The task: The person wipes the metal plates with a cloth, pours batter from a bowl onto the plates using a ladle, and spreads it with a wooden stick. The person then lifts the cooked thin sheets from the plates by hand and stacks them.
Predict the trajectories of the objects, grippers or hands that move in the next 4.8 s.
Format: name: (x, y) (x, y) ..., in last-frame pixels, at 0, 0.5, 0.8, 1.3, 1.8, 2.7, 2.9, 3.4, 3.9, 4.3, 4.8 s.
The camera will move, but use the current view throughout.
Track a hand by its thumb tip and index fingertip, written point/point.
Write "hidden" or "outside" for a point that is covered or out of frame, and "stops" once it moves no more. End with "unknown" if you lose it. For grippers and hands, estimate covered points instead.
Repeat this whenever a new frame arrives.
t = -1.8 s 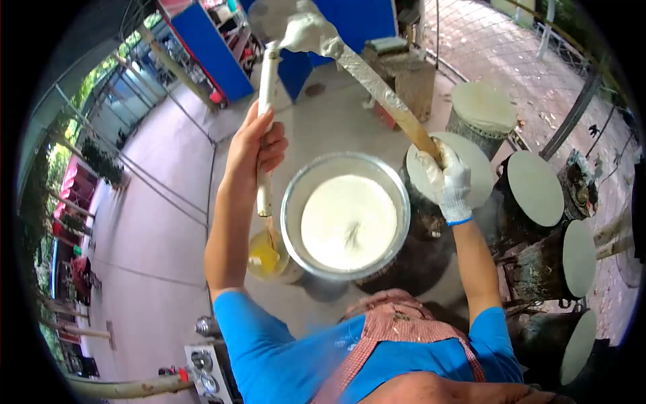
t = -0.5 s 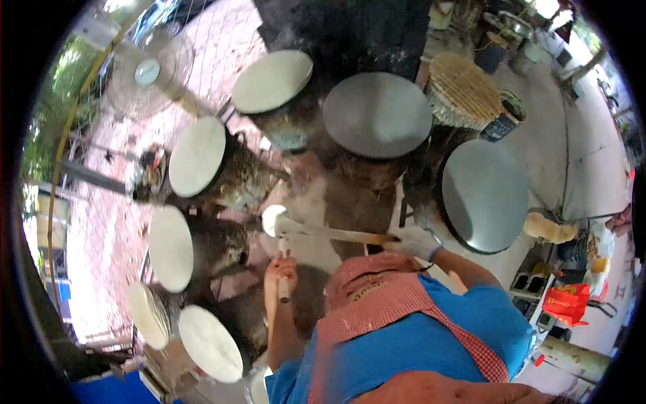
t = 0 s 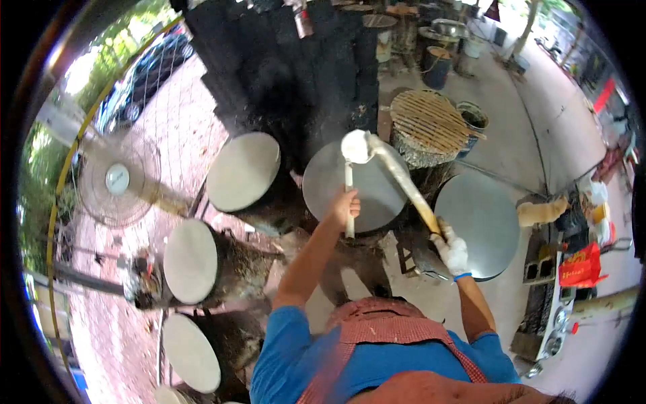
metal ladle with pale handle: (349, 174) (338, 155) (310, 159) (289, 229) (284, 238) (282, 256) (281, 266) (281, 272) (281, 277) (277, 288) (261, 292)
long flat wooden stick: (406, 184) (380, 180) (372, 166) (369, 167) (370, 169) (354, 181) (356, 161) (345, 180) (352, 195) (340, 195) (348, 244)
left hand: (355, 190)/(352, 192) (335, 178)/(330, 157) (313, 185)/(306, 168) (290, 258)/(281, 240) (292, 262)/(283, 247) (300, 277)/(289, 270) (300, 283)/(288, 278) (302, 289)/(290, 283) (302, 292)/(294, 287) (296, 302)/(284, 295) (272, 311)/(264, 299)
right hand: (434, 236)/(439, 222) (396, 218)/(400, 209) (376, 196)/(384, 189) (375, 196)/(382, 196) (378, 201)/(379, 199) (390, 194)/(388, 193) (384, 172)/(383, 174) (383, 187)/(383, 188) (394, 192)/(389, 192) (386, 184)/(382, 182) (374, 275)/(378, 267)

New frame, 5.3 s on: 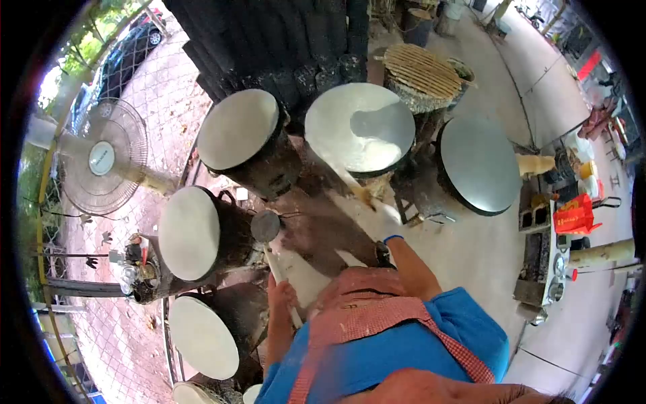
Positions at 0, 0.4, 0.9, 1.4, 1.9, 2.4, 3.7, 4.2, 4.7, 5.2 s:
metal ladle with pale handle: (273, 261) (281, 253) (294, 239) (315, 226) (286, 243) (289, 237) (319, 190) (302, 291) outside outside
long flat wooden stick: (345, 177) (358, 177) (398, 151) (405, 103) (409, 123) (398, 121) (369, 141) (355, 118) (322, 381) (384, 400)
left hand: (285, 280)/(278, 272) (292, 276)/(291, 274) (308, 264)/(303, 256) (331, 248)/(330, 245) (298, 257)/(302, 262) (295, 251)/(295, 262) (317, 204)/(320, 215) (311, 297)/(314, 289) (418, 402)/(410, 400) outside
right hand: (379, 210)/(381, 204) (388, 199)/(392, 188) (416, 185)/(419, 177) (419, 130)/(421, 129) (410, 159)/(409, 160) (413, 143)/(415, 139) (403, 191)/(411, 181) (383, 143)/(387, 137) (342, 345)/(333, 341) (404, 380)/(396, 372)

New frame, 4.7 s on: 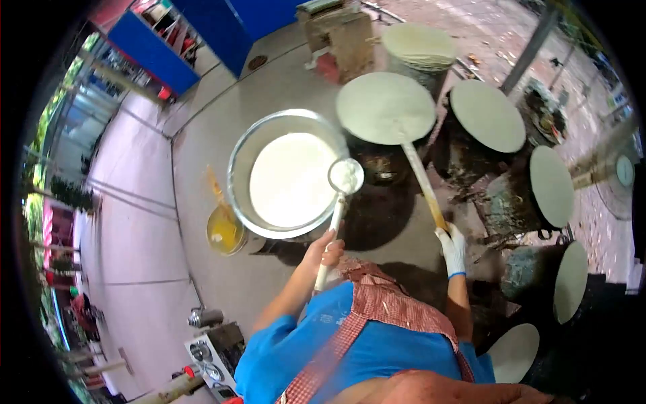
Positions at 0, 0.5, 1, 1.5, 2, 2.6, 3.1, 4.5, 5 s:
metal ladle with pale handle: (337, 212) (276, 204) (363, 283) outside outside (375, 319) (270, 202) (227, 125) (363, 277)
long flat wooden stick: (421, 180) (339, 195) (403, 350) outside outside (414, 377) (312, 212) (285, 154) (362, 316)
left hand: (330, 229)/(342, 227) (271, 213)/(265, 219) (350, 282)/(336, 279) outside outside (365, 319)/(362, 325) (265, 216)/(268, 213) (222, 134)/(223, 133) (355, 270)/(348, 271)
right hand: (440, 231)/(444, 225) (350, 234)/(359, 233) (360, 368)/(365, 368) outside outside (368, 394)/(369, 390) (327, 247)/(338, 249) (293, 203)/(304, 201) (329, 344)/(338, 343)

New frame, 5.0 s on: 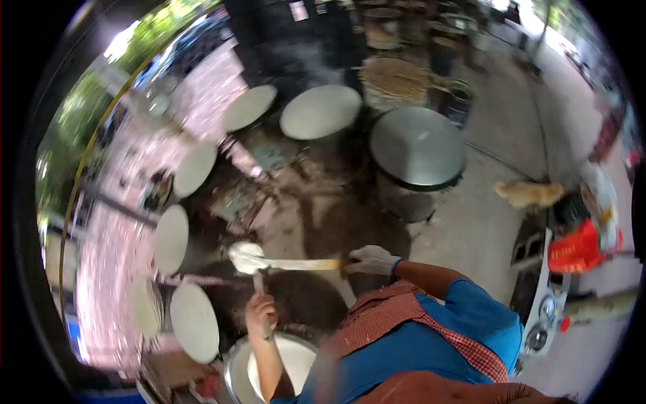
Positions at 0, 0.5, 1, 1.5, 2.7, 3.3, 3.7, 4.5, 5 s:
metal ladle with pale handle: (258, 284) (411, 128) (413, 114) (360, 145) (347, 164) (330, 188) (332, 187) (321, 208) (305, 212)
long flat wooden stick: (303, 265) (469, 158) (446, 147) (455, 140) (426, 126) (442, 135) (443, 143) (432, 156) (463, 205)
left hand: (259, 293)/(258, 297) (413, 146)/(407, 144) (406, 130)/(407, 111) (354, 164)/(354, 146) (350, 192)/(341, 179) (338, 209)/(328, 196) (343, 206)/(331, 196) (333, 224)/(321, 215) (310, 230)/(303, 217)
right hand: (350, 272)/(353, 264) (480, 210)/(488, 201) (451, 183)/(457, 178) (448, 165)/(452, 166) (446, 152)/(444, 153) (452, 145)/(450, 147) (456, 154)/(454, 156) (464, 160)/(460, 163) (490, 225)/(489, 224)

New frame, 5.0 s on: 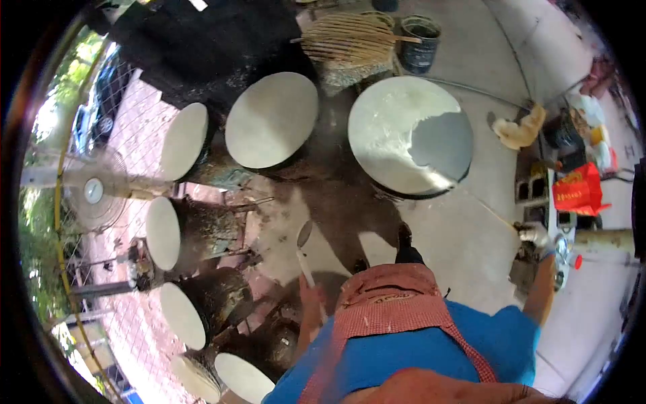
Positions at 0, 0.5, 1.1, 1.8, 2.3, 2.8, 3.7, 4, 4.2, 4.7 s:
metal ladle with pale handle: (305, 265) (284, 275) (293, 276) (319, 258) (325, 259) (303, 262) (373, 179) (362, 203) (353, 225) (269, 250)
long flat wooden stick: (479, 204) (426, 212) (403, 197) (457, 162) (475, 128) (430, 179) (456, 183) (423, 192) (397, 192) (297, 194)
left hand: (319, 285)/(304, 270) (296, 298)/(283, 281) (305, 297)/(291, 281) (331, 278)/(322, 262) (341, 281)/(330, 271) (313, 275)/(312, 283) (386, 194)/(379, 188) (368, 215)/(371, 217) (348, 235)/(359, 232) (274, 260)/(279, 254)
right hand: (513, 230)/(509, 223) (431, 256)/(437, 247) (417, 232)/(422, 222) (461, 205)/(464, 201) (472, 163)/(471, 160) (443, 214)/(443, 211) (464, 227)/(469, 221) (439, 247)/(446, 237) (425, 251)/(434, 238) (335, 232)/(337, 232)

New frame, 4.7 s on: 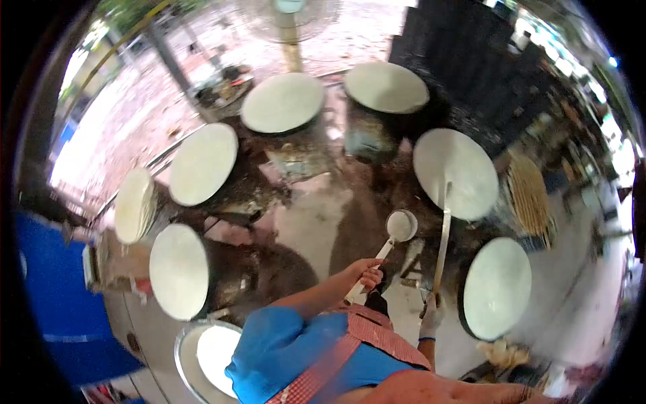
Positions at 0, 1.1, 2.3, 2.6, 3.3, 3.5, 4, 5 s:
metal ladle with pale handle: (385, 250) (282, 183) (308, 135) (295, 134) (289, 140) (293, 140) (299, 132) (220, 286)
long flat wooden stick: (443, 247) (415, 131) (407, 129) (376, 116) (331, 86) (335, 70) (371, 16) (179, 49)
thin round pale cooked sheet: (386, 88) (386, 88) (386, 88) (386, 88) (386, 88) (384, 87) (398, 63) (246, 86)
left hand: (378, 260)/(387, 262) (278, 193)/(290, 188) (301, 143)/(313, 138) (290, 143)/(301, 139) (285, 149)/(294, 144) (289, 149)/(297, 145) (299, 141)/(307, 136) (230, 290)/(228, 282)
right hand: (433, 296)/(431, 295) (426, 163)/(434, 166) (426, 158)/(433, 164) (396, 140)/(403, 144) (360, 95)/(364, 92) (368, 80)/(372, 79) (401, 33)/(403, 34) (195, 61)/(197, 63)

